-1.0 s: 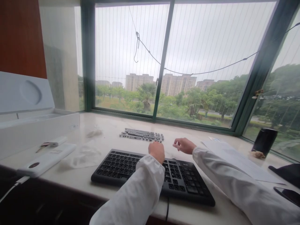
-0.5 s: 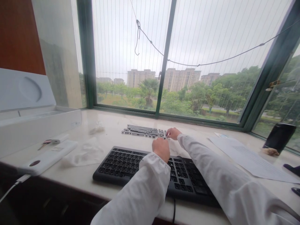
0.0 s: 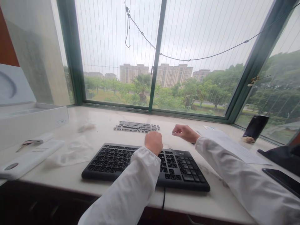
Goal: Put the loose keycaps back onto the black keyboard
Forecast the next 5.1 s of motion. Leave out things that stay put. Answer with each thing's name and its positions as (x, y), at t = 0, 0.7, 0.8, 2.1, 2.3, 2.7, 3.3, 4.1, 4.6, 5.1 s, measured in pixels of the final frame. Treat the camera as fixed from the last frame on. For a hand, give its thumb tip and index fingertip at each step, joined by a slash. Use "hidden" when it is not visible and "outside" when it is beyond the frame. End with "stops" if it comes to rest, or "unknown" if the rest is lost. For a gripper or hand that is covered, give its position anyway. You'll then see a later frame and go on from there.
small dark keycap: (173, 134) (182, 144) (182, 145) (186, 169) stops
left hand: (161, 140)/(159, 140) (177, 139)/(175, 143) (178, 141)/(176, 143) (185, 168)/(180, 169) (186, 169)/(180, 169) (184, 169)/(179, 170) (183, 172)/(175, 164) (181, 172)/(177, 168) (180, 171)/(175, 167) (170, 151)/(163, 148)
right hand: (173, 134)/(174, 133) (180, 150)/(179, 142) (180, 150)/(179, 143) (178, 152)/(179, 152) (178, 152)/(178, 152) (178, 153)/(178, 152) (186, 174)/(185, 171) (185, 175)/(186, 171) (183, 174)/(184, 172) (182, 170)/(182, 167)

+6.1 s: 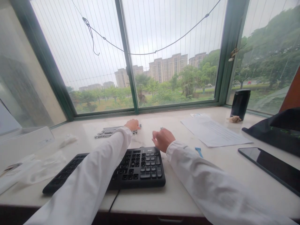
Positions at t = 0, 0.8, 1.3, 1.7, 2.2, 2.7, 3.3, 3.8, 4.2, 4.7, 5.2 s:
small dark keycap: (140, 128) (142, 127) (139, 149) (143, 163) stops
left hand: (140, 129)/(138, 127) (144, 127)/(141, 128) (139, 151)/(138, 150) (142, 163)/(142, 161) (143, 165)/(142, 163) (143, 164)/(142, 163) (144, 167)/(141, 159) (143, 168)/(140, 156) (143, 167)/(140, 153) stops
right hand: (153, 138)/(155, 139) (152, 137)/(154, 137) (151, 138)/(153, 138) (149, 141)/(152, 140) (147, 147)/(150, 147) (145, 162)/(148, 161) stops

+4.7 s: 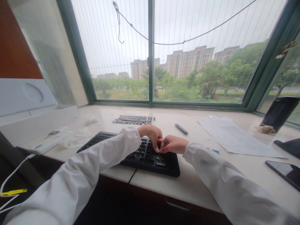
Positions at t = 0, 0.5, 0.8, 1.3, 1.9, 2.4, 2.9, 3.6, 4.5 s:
left hand: (158, 154)/(156, 142) (159, 154)/(155, 142) (158, 154)/(155, 141) (158, 154)/(154, 142) (162, 153)/(157, 145) (162, 154)/(158, 146) (159, 151)/(153, 141) (154, 123)/(152, 121) (157, 116)/(157, 116)
right hand: (161, 152)/(165, 153) (160, 153)/(164, 153) (160, 153)/(163, 154) (160, 153)/(165, 154) (166, 141)/(167, 141) (166, 142)/(167, 141) (166, 141)/(167, 140) (167, 137)/(168, 137) (169, 133)/(169, 133)

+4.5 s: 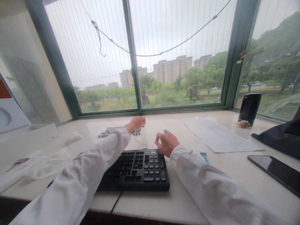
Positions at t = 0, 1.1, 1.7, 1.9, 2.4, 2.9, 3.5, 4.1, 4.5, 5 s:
small dark keycap: (144, 124) (143, 159) (143, 160) (143, 160) (144, 160) (145, 160) (145, 160) (147, 157) stops
left hand: (145, 124)/(145, 124) (146, 162)/(149, 157) (147, 162)/(149, 160) (146, 162)/(149, 160) (145, 162)/(151, 162) (145, 160)/(150, 161) (143, 159)/(148, 164) (141, 159)/(145, 161) stops
right hand: (157, 141)/(158, 141) (152, 147)/(154, 147) (153, 147)/(154, 147) stops

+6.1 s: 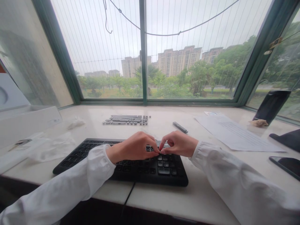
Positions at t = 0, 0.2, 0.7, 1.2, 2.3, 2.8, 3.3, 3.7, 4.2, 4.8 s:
small dark keycap: (150, 117) (150, 117) (150, 117) (150, 117) (150, 117) (150, 117) (151, 116) (153, 109) (157, 141) (159, 149)
left hand: (158, 155)/(160, 155) (159, 154)/(159, 154) (160, 156)/(160, 153) (159, 154)/(158, 150) (154, 142)/(153, 139) (143, 123)/(144, 123) (153, 117)/(153, 116) (154, 111)/(155, 110) (160, 144)/(160, 140) (159, 152)/(162, 148)
right hand: (161, 153)/(160, 150) (162, 152)/(161, 151) (160, 153)/(162, 152) (160, 154)/(162, 154) (161, 151)/(160, 152) (168, 132)/(167, 132) (172, 131)/(171, 131) (172, 130)/(171, 131) (168, 133)/(168, 133) (166, 137)/(167, 138)

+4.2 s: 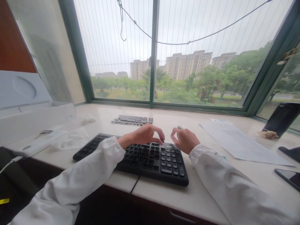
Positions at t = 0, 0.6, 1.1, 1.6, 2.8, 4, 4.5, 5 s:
small dark keycap: (162, 141) (163, 149) stops
left hand: (165, 144)/(165, 141) (163, 151)/(166, 149) (164, 150)/(166, 148) (164, 151)/(167, 148) (162, 149)/(166, 150) (157, 149)/(165, 153) (157, 150)/(159, 153) (156, 147)/(163, 153)

